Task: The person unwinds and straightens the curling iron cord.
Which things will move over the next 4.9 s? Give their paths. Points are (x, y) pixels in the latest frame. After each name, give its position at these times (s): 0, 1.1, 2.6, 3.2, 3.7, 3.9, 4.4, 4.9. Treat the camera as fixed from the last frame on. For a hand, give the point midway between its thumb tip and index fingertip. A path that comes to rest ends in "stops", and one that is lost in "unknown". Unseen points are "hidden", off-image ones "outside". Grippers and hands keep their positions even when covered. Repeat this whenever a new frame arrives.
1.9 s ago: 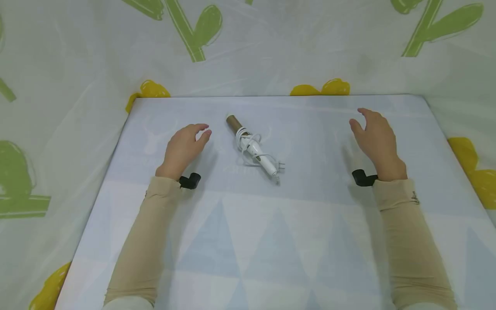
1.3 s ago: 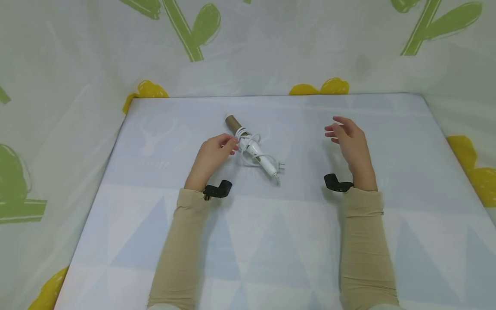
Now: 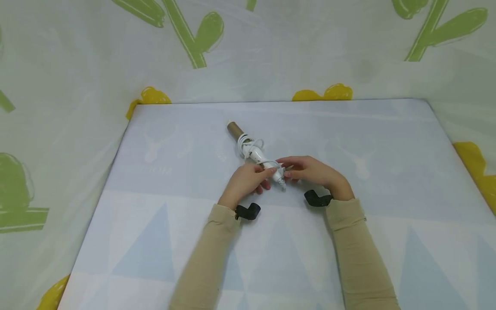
white and gold curling iron with cord: (255, 154) (253, 147) (251, 148) (260, 145) (273, 143) (276, 142) (282, 148) (288, 153)
left hand: (271, 176) (268, 162) (261, 160) (264, 165) (269, 166) (269, 168) (273, 162) (277, 168)
right hand: (279, 168) (274, 161) (268, 160) (265, 165) (274, 161) (278, 157) (295, 153) (316, 148)

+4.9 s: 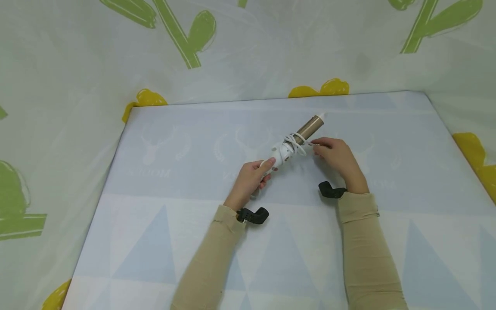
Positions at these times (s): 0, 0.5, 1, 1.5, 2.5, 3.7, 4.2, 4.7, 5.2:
white and gold curling iron with cord: (285, 151) (287, 153) (290, 153) (290, 155) (287, 153) (278, 145) (274, 142) (271, 140) (270, 140)
left hand: (274, 166) (275, 168) (275, 170) (275, 173) (271, 173) (269, 163) (265, 158) stops
right hand: (313, 145) (320, 142) (333, 132) (340, 128) (336, 124) (332, 125) (336, 126) (339, 129) (337, 131)

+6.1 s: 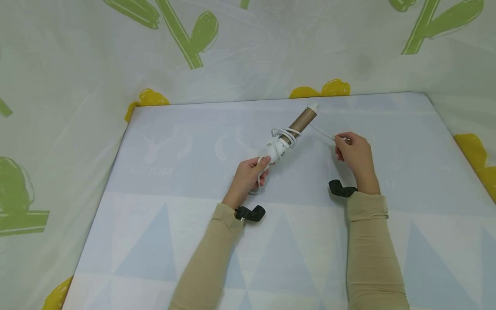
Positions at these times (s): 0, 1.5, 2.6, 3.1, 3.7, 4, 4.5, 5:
white and gold curling iron with cord: (279, 146) (288, 156) (287, 156) (285, 154) (278, 149) (276, 148) (273, 145) (272, 143)
left hand: (268, 164) (270, 175) (270, 174) (270, 173) (267, 167) (266, 165) (266, 160) (265, 158)
right hand: (336, 136) (348, 122) (335, 118) (337, 117) (346, 115) (353, 114) (363, 111) (368, 110)

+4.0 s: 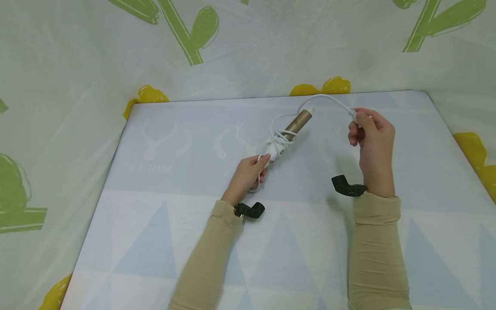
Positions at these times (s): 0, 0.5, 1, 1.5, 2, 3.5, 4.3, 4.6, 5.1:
white and gold curling iron with cord: (277, 146) (274, 143) (273, 141) (272, 140) stops
left hand: (267, 163) (267, 158) (266, 156) stops
right hand: (355, 111) (366, 108) (370, 108) (373, 108) (380, 109) (392, 120) (386, 124) (382, 125) (369, 125)

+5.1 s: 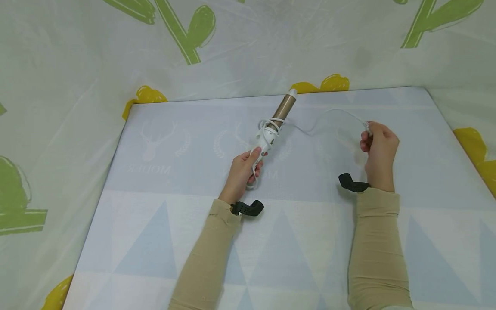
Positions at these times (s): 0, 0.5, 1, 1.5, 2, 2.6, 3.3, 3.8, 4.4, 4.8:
white and gold curling iron with cord: (268, 136) (269, 137) (271, 138) (276, 142) (280, 145) (283, 148) stops
left hand: (262, 151) (262, 152) (264, 153) (267, 157) (268, 162) (268, 166) stops
right hand: (367, 122) (357, 122) (347, 124) (338, 125) (337, 123) (345, 120) (340, 115) (336, 112) (350, 104) (354, 102)

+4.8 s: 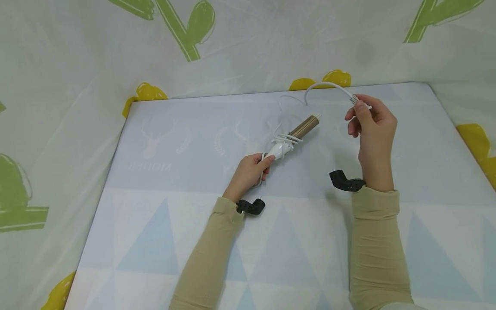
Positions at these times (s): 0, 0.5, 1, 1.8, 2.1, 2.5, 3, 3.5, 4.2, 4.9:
white and gold curling iron with cord: (282, 147) (283, 147) (284, 148) (280, 146) (279, 144) (279, 144) (279, 144) (279, 143) (274, 140) (272, 138)
right hand: (355, 99) (363, 95) (372, 96) (400, 96) (416, 95) (425, 96) (442, 99) (453, 105) (457, 111) (461, 118)

